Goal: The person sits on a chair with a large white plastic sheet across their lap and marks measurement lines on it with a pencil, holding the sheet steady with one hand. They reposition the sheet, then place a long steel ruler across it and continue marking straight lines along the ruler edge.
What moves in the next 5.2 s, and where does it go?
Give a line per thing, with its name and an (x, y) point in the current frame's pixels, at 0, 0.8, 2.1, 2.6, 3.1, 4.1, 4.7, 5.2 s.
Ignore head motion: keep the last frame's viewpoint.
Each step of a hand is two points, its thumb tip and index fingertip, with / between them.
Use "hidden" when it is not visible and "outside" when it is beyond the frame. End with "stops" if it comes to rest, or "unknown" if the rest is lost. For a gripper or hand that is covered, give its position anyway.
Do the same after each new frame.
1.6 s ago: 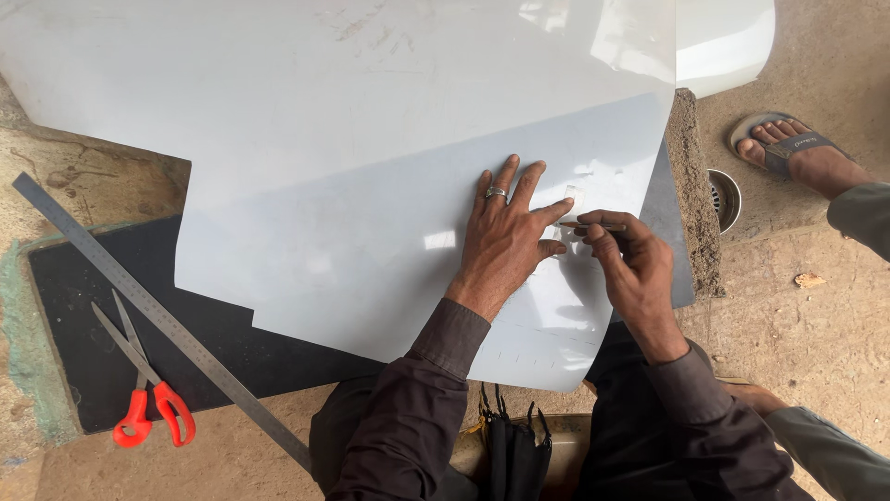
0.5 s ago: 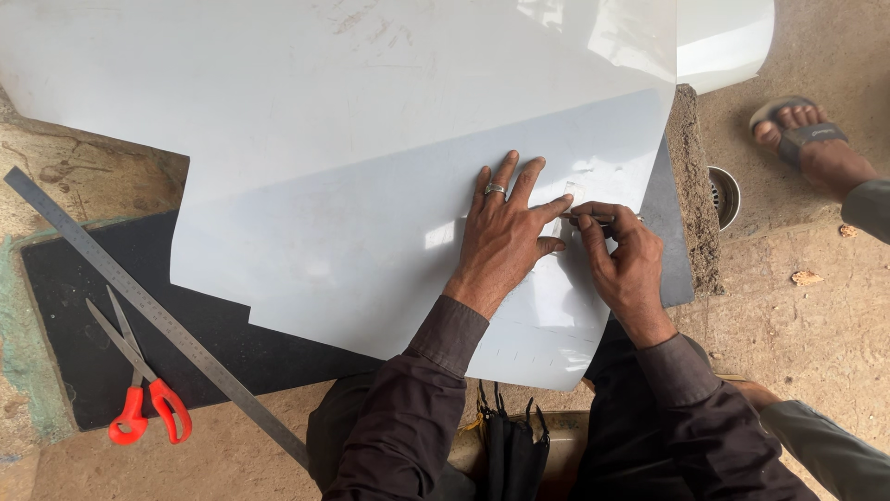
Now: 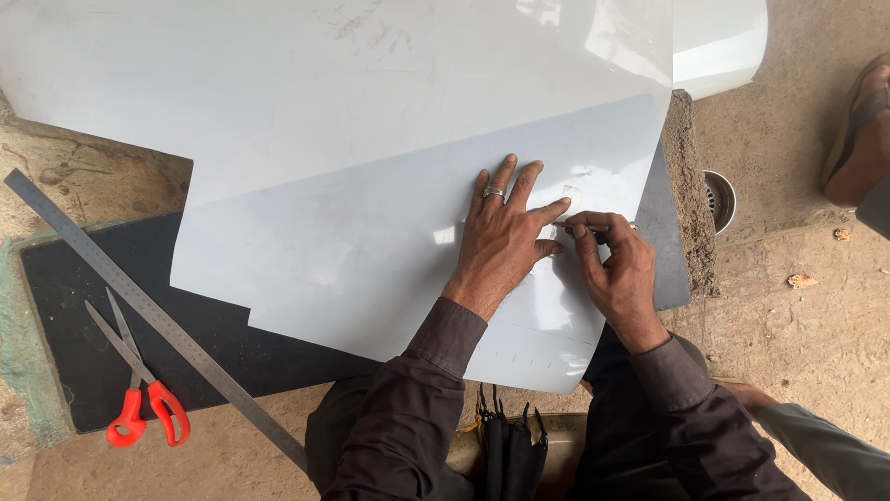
short pencil: (581, 225) (604, 194) (635, 218) (623, 228) (614, 232) stops
small white rectangular template strip: (558, 231) (558, 225) (553, 224) (520, 209) (526, 217) stops
left hand: (556, 250)/(569, 208) (555, 251)/(567, 211) (554, 251)/(563, 209) (516, 238)/(518, 195) (520, 245)/(527, 201) (518, 251)/(525, 206) stops
right hand: (578, 228)/(578, 221) (601, 196)/(601, 186) (643, 217)/(636, 207) (622, 226)/(620, 219) (611, 230)/(610, 224) stops

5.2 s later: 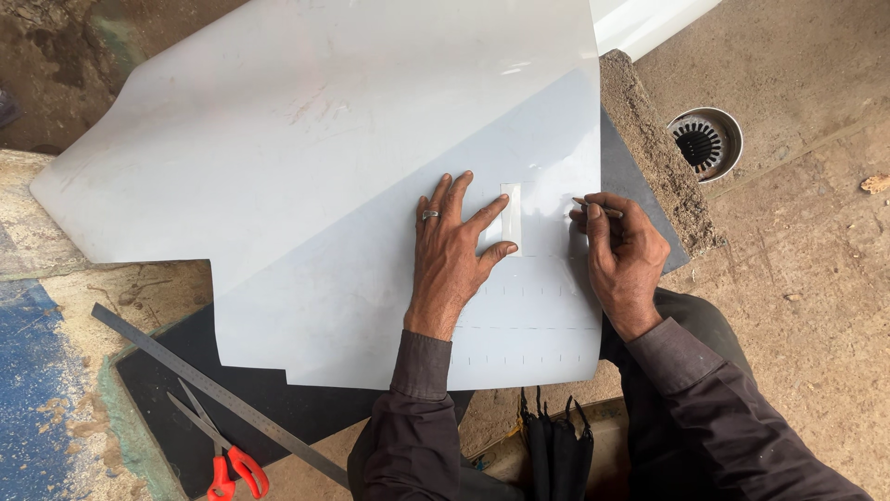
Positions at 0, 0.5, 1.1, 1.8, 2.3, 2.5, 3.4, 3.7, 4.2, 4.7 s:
short pencil: (598, 207) (597, 207) (597, 207) (557, 179) (553, 171) (548, 171) (557, 203) (550, 204) stops
right hand: (594, 208)/(593, 201) (595, 208)/(592, 201) (595, 208)/(592, 201) (554, 182)/(555, 171) (549, 173)/(550, 166) (544, 173)/(547, 168) (556, 206)/(556, 199) (543, 214)/(542, 202) stops

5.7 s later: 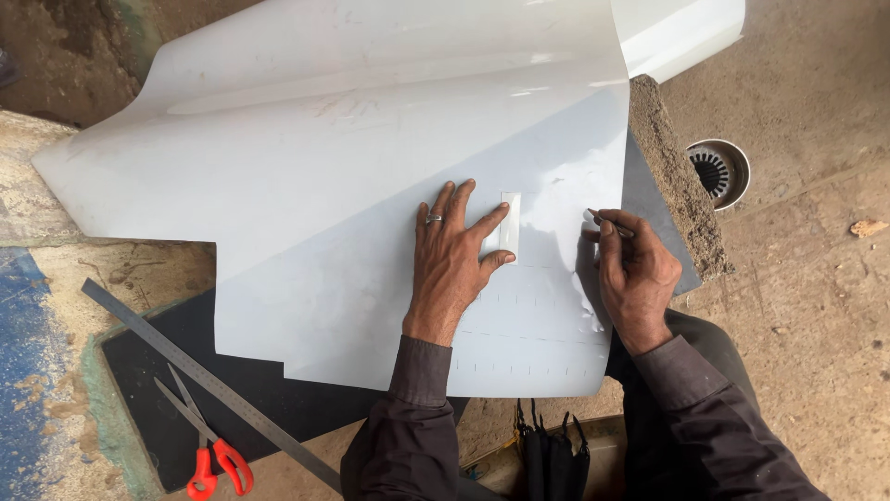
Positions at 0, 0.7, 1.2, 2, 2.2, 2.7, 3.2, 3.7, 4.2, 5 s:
short pencil: (610, 223) (607, 226) (606, 226) (606, 227) (606, 227) (570, 228) (556, 183) (550, 184) (546, 182) (549, 217)
left hand: (512, 259)/(506, 214) (510, 262)/(504, 215) (510, 262)/(504, 216) (510, 262)/(504, 217) (510, 261)/(506, 216) (521, 258)/(514, 213) (531, 256)/(527, 208) stops
right hand: (606, 224)/(609, 214) (602, 227)/(603, 218) (601, 229)/(601, 218) (601, 229)/(603, 218) (601, 229)/(603, 219) (568, 230)/(567, 218) (551, 189)/(554, 179) (548, 188)/(549, 181) (544, 186)/(546, 180) (546, 225)/(545, 215)

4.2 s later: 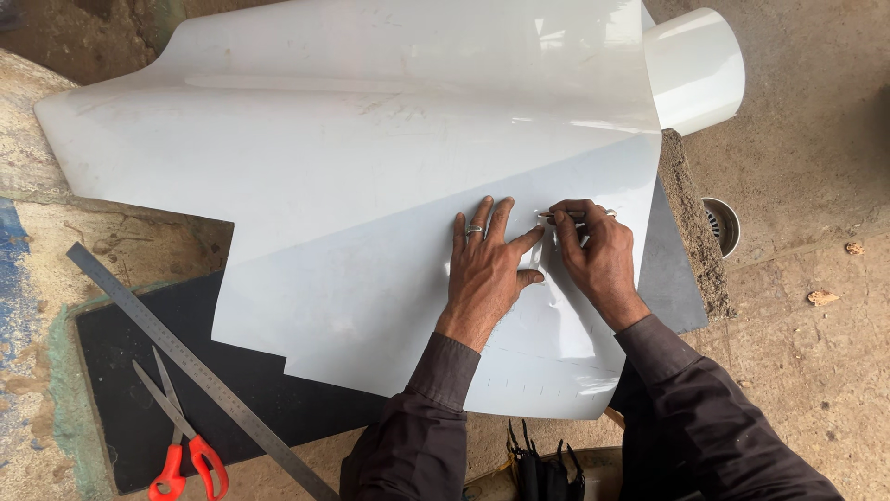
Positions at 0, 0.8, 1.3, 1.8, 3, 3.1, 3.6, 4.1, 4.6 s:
short pencil: (563, 214) (561, 247) (564, 245) (562, 247) (598, 254) stops
small white rectangular template strip: (533, 250) (537, 250) (536, 250) (534, 250) (507, 251) (505, 251) (507, 253) hidden hidden
left hand: (540, 281)/(543, 235) (542, 279)/(546, 235) (542, 279)/(546, 234) (541, 278)/(546, 234) (503, 282)/(506, 237) stops
right hand: (562, 217)/(562, 212) (558, 254)/(557, 245) (558, 253)/(556, 244) (556, 254)/(556, 245) (598, 253)/(595, 249) stops

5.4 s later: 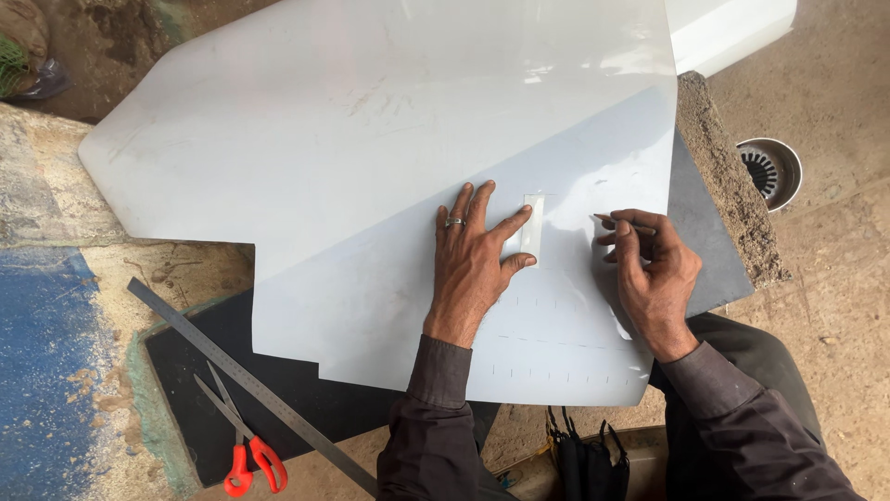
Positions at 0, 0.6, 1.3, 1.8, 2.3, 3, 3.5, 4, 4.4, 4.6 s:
large white plastic sheet: (414, 180) (414, 180) (414, 180) (414, 180) (414, 180) (414, 180) (414, 180) (414, 180) (407, 169) (427, 166)
short pencil: (624, 224) (570, 187) (575, 186) (593, 187) (563, 223) (566, 216) (564, 220) (731, 288) (686, 353) (723, 343)
small white rectangular template strip: (531, 230) (539, 227) (540, 227) (544, 224) (542, 221) (543, 221) (543, 221) (543, 221) (537, 216) (534, 211)
left hand: (534, 262)/(530, 215) (547, 259)/(543, 210) (548, 257)/(544, 210) (548, 255)/(546, 209) (549, 255)/(547, 208) (548, 256)/(547, 207) (549, 254)/(547, 206) (546, 251)/(542, 207) (541, 246)/(534, 201) (537, 241)/(528, 197)
right hand: (620, 225)/(618, 218) (567, 189)/(569, 181) (571, 189)/(574, 183) (591, 189)/(587, 185) (562, 227)/(561, 217) (561, 227)/(561, 216) (568, 221)/(564, 211) (687, 301)/(717, 276) (650, 366)/(675, 353) (686, 356)/(707, 349)

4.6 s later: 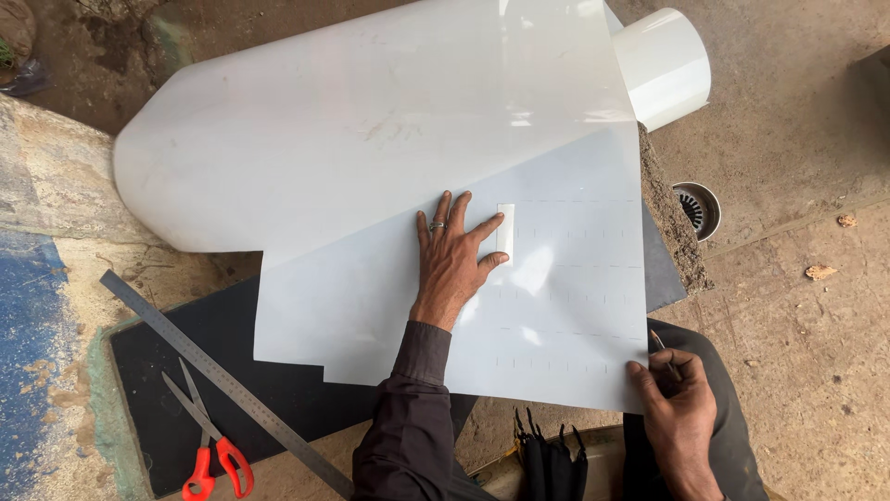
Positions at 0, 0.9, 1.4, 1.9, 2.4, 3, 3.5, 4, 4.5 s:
large white plastic sheet: (410, 188) (449, 208) stops
short pencil: (665, 355) (663, 267) (667, 262) (656, 262) stops
small white rectangular template strip: (505, 232) (510, 226) (491, 221) (508, 228) stops
left hand: (507, 259)/(500, 220) (515, 251)/(505, 214) (488, 240)/(487, 209) (511, 254)/(504, 217) (518, 262)/(504, 224) stops
right hand: (635, 367)/(652, 362) (629, 288)/(641, 268) (640, 274)/(648, 264) (633, 274)/(639, 266) stops

